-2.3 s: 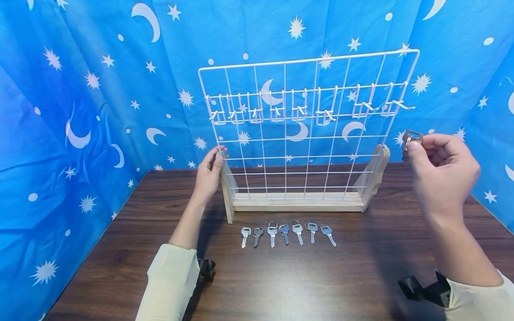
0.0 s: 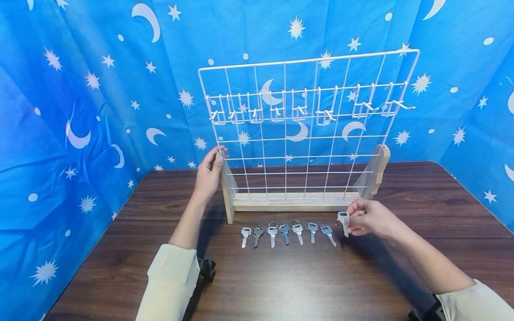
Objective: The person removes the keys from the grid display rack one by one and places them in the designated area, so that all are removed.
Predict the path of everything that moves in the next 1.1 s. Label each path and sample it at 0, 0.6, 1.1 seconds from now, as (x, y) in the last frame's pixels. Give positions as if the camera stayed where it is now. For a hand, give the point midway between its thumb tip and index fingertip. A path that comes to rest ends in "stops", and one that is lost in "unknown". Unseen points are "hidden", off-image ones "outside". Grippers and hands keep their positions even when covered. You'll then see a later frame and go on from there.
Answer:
silver key with ring: (344, 222) (343, 230) (346, 234)
right hand: (347, 219) (347, 227) (350, 231)

